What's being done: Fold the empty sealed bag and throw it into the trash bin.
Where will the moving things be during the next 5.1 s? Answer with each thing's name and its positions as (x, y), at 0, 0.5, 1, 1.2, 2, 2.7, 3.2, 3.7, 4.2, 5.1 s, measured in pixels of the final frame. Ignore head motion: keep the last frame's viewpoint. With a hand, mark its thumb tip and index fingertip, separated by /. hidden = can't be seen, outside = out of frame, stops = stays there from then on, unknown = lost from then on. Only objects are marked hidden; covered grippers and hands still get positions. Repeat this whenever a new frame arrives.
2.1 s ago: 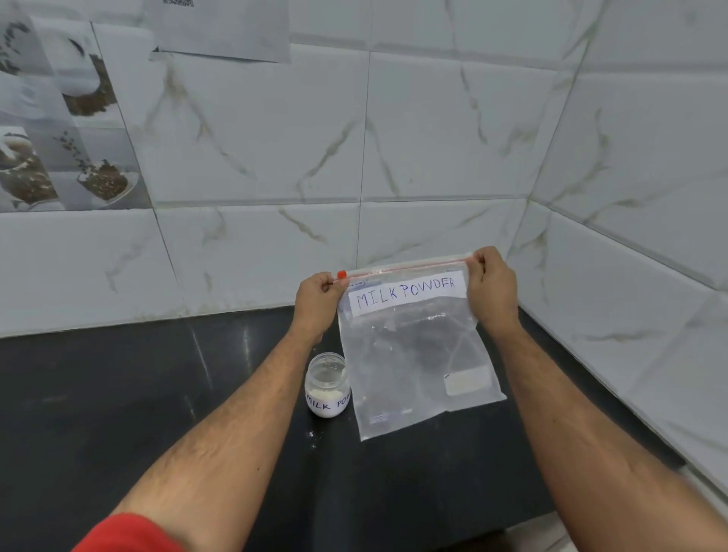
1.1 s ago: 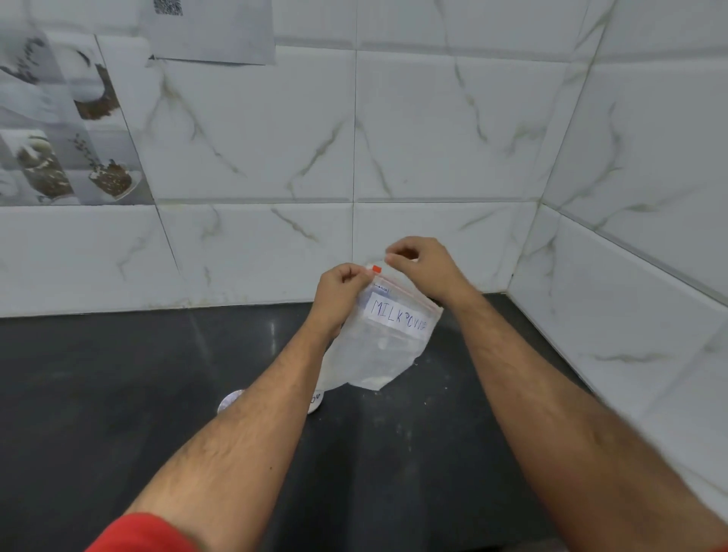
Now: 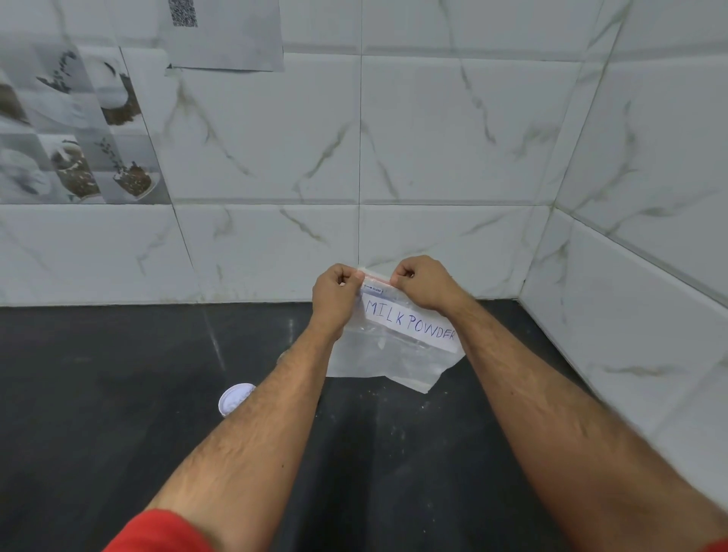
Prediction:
clear zip bag labeled milk powder: (392, 332) (391, 328) (386, 347) (394, 342) (422, 329) (416, 353) (386, 382) (509, 537) outside outside
left hand: (357, 273)/(359, 279) (340, 269)/(343, 276) (330, 280)/(331, 287) (335, 286)/(341, 292) (379, 327)/(381, 326) (357, 347)/(369, 350) (332, 339)/(370, 356) (490, 502)/(490, 469) outside outside
right hand: (396, 279)/(396, 287) (421, 281)/(422, 287) (451, 282)/(450, 288) (435, 309)/(424, 316) (466, 297)/(458, 305) (455, 345)/(448, 332) (447, 392)/(424, 376) outside/(551, 541) outside outside

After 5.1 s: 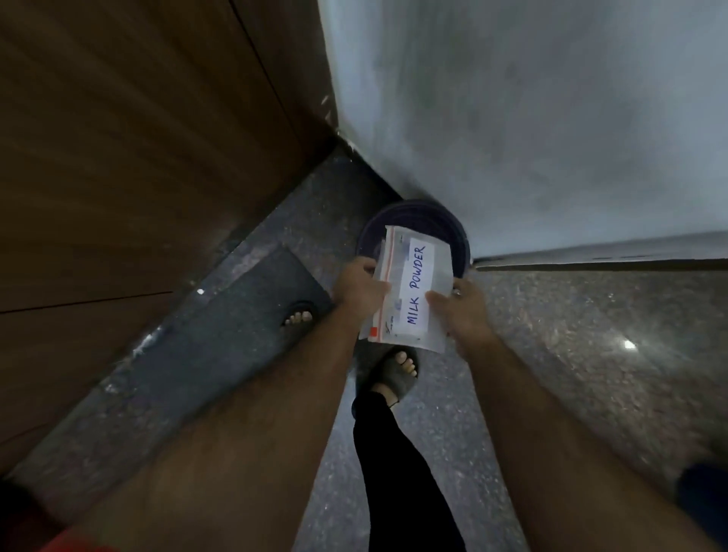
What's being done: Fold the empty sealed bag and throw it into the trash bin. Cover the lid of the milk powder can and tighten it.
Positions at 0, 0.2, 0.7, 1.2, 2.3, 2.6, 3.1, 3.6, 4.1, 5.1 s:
clear zip bag labeled milk powder: (411, 288) (409, 282) (403, 261) (379, 292) hidden hidden hidden hidden hidden hidden
left hand: (388, 284)/(377, 266) (390, 281)/(385, 265) (396, 273)/(395, 271) (356, 293)/(330, 235) unknown
right hand: (430, 297)/(437, 287) (423, 287)/(431, 281) (422, 278)/(422, 274) (380, 253)/(402, 239) unknown

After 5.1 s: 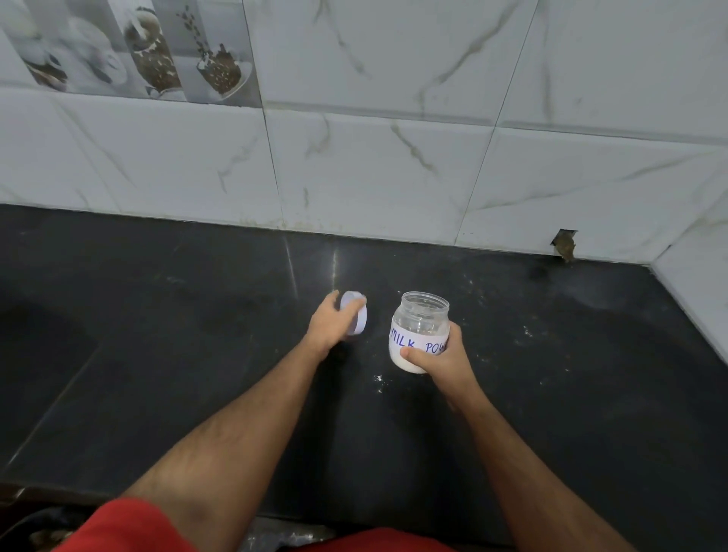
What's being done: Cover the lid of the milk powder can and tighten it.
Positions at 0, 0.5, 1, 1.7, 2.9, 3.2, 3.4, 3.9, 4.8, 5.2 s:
clear milk powder jar: (419, 333) (405, 335) (400, 332) (397, 323) (392, 318) (396, 322) (395, 317) (396, 321) (418, 329) (438, 326)
pale lavender jar lid: (355, 313) (388, 294) (397, 293) (388, 290) (384, 283) (390, 284) (390, 282) (396, 282) (419, 292) (441, 297)
left hand: (366, 299)/(347, 297) (398, 289)/(373, 279) (405, 278)/(408, 295) (404, 277)/(404, 293) (401, 271)/(408, 277) (391, 280)/(390, 269) (413, 278)/(404, 290) (414, 281)/(410, 278) (388, 277)/(408, 294) (424, 306)/(426, 296)
right hand: (400, 357)/(429, 321) (387, 356)/(417, 320) (385, 349)/(410, 315) (377, 345)/(416, 297) (372, 334)/(401, 300) (378, 335)/(407, 299) (369, 339)/(411, 292) (366, 340)/(404, 291) (403, 346)/(434, 306) (440, 348)/(443, 312)

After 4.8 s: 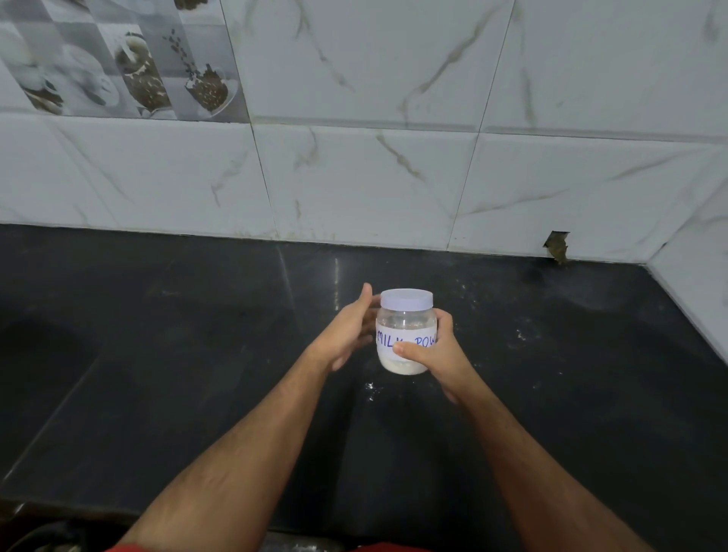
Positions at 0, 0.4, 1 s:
clear milk powder jar: (406, 336) (427, 332) (438, 293)
pale lavender jar lid: (406, 299) (429, 303) (439, 275)
left hand: (374, 285)/(396, 301) (412, 313)/(415, 302) (427, 287)/(423, 273)
right hand: (391, 353)/(421, 313) (428, 354)/(432, 318) (447, 313)/(448, 277)

